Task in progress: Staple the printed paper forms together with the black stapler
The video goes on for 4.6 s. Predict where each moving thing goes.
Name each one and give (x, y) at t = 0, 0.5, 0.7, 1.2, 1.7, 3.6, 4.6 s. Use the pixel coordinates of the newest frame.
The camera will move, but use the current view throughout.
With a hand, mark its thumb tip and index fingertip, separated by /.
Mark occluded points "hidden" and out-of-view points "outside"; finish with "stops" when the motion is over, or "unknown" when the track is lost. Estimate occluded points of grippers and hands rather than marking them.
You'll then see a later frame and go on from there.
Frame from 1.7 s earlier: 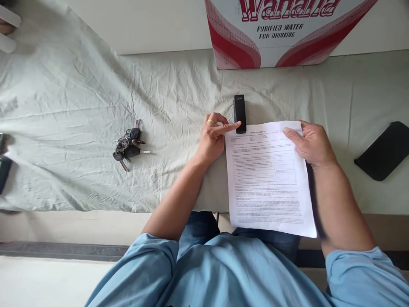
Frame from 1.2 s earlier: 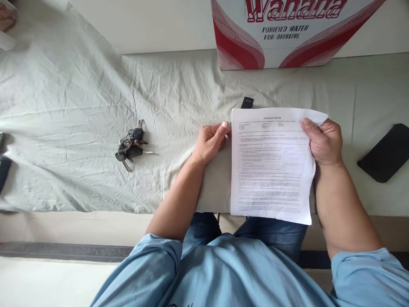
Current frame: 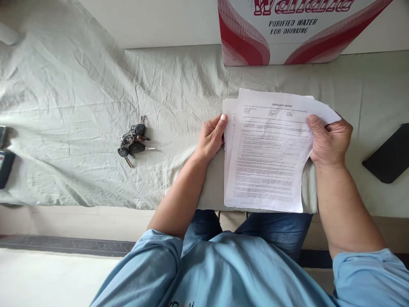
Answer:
stack of printed paper forms: (268, 151) (267, 150) (265, 152) (265, 148) (265, 153) (258, 93) (272, 136)
left hand: (222, 115)/(224, 134) (233, 118)/(229, 134) (236, 119)/(231, 134) (225, 114)/(234, 127) (228, 116)/(236, 130) (198, 99)/(206, 96) (218, 126)/(210, 136)
right hand: (306, 117)/(312, 123) (306, 117)/(311, 127) (305, 118)/(311, 119) (317, 112)/(319, 120) (312, 116)/(315, 120) (286, 134)/(298, 121) outside/(332, 137)

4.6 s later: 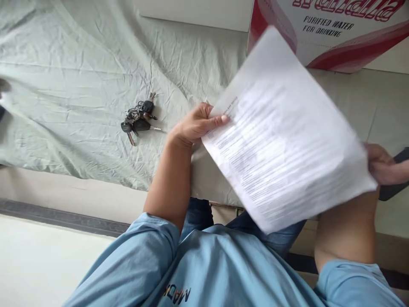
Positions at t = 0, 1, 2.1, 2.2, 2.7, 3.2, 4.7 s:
stack of printed paper forms: (284, 136) (273, 187) (280, 187) (280, 186) (285, 178) (279, 144) (283, 140)
black stapler: (271, 93) (271, 93) (266, 109) (264, 109) (265, 108) hidden hidden
left hand: (232, 117)/(220, 127) (248, 126)/(253, 117) (238, 119)/(261, 118) (239, 120)/(261, 121) (245, 100)/(247, 122) (260, 115)/(236, 123) (254, 99)/(243, 126)
right hand: outside/(340, 148) (286, 138)/(294, 146) (297, 135)/(301, 140) (297, 134)/(301, 139) (321, 133)/(321, 136) (322, 127)/(323, 125) (326, 124)/(327, 124)

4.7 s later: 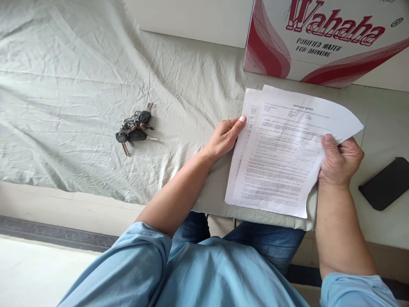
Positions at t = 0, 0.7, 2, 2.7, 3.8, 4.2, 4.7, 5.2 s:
stack of printed paper forms: (281, 151) (278, 151) (275, 151) (263, 96) (302, 174) (271, 200) (277, 193) (278, 190)
left hand: (253, 113)/(242, 137) (253, 117)/(248, 137) (257, 123)/(250, 139) (224, 97)/(235, 96) (235, 130)/(226, 141) (250, 165)/(238, 168) (248, 144)/(249, 129) (241, 138)/(246, 136)
right hand: (322, 136)/(323, 135) (329, 136)/(328, 140) (321, 137)/(321, 140) (306, 149)/(307, 137) unknown

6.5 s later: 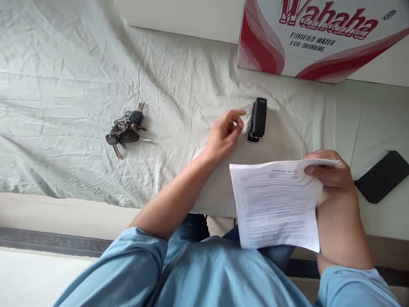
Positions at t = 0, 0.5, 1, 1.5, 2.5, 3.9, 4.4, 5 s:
stack of printed paper forms: (277, 203) (272, 158) (277, 150) (275, 149) (272, 150) (310, 90) (299, 129) (267, 203)
left hand: (243, 121)/(248, 118) (260, 127)/(231, 136) (242, 107)/(229, 131) (255, 118)/(245, 129) (242, 113)/(247, 129) (223, 102)/(220, 100) (234, 125)/(225, 121) (245, 160)/(235, 162)
right hand: (299, 166)/(304, 165) (309, 135)/(313, 133) (314, 133)/(318, 132) (313, 133)/(315, 134) (316, 135)/(322, 135) (340, 163)/(365, 112) (300, 152)/(312, 141) (324, 156)/(294, 140)

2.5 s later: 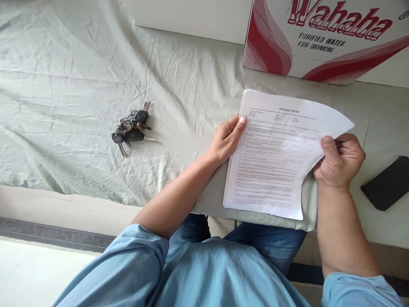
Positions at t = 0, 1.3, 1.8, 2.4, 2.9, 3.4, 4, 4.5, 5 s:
stack of printed paper forms: (276, 153) (317, 93) (304, 132) (270, 207) (274, 195) (275, 192) (275, 195) (279, 172) (272, 154)
black stapler: (262, 120) (262, 120) (262, 120) (262, 120) (262, 120) (264, 118) (264, 117) (269, 104) hidden
left hand: (247, 115)/(251, 131) (228, 104)/(225, 101) (239, 127)/(229, 122) (249, 163)/(238, 164) (243, 143)/(247, 139) (240, 131)/(259, 121) (243, 134)/(263, 134) (258, 126)/(244, 148) (252, 121)/(230, 131)
right hand: (322, 138)/(328, 138) (347, 169)/(374, 116) (305, 156)/(318, 144) (331, 161)/(299, 143) (291, 145)/(295, 155) (299, 141)/(299, 148) (298, 145)/(297, 149) (323, 137)/(325, 141) (308, 139)/(315, 135)

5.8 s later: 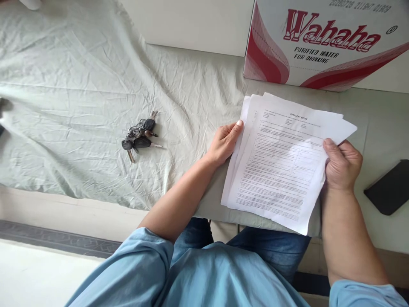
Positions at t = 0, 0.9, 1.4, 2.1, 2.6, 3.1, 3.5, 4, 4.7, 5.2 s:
stack of printed paper forms: (281, 160) (278, 160) (273, 159) (271, 128) (287, 94) (309, 113) (307, 141) (276, 215) (279, 201) (282, 197)
black stapler: (269, 112) (269, 112) (269, 112) (269, 112) (269, 112) (269, 112) (269, 112) (269, 112) (272, 125) (273, 124)
left hand: (244, 118)/(237, 141) (242, 120)/(245, 139) (241, 119)/(250, 136) (227, 108)/(239, 114) (223, 108)/(233, 107) unknown
right hand: (321, 141)/(322, 140) (319, 141)/(319, 142) (327, 139)/(328, 146) (327, 149)/(310, 137) (306, 153)/(314, 134) (329, 160)/(360, 127) (388, 171)/(346, 138) (294, 159)/(291, 151) (294, 149)/(297, 154) (299, 147)/(301, 151)

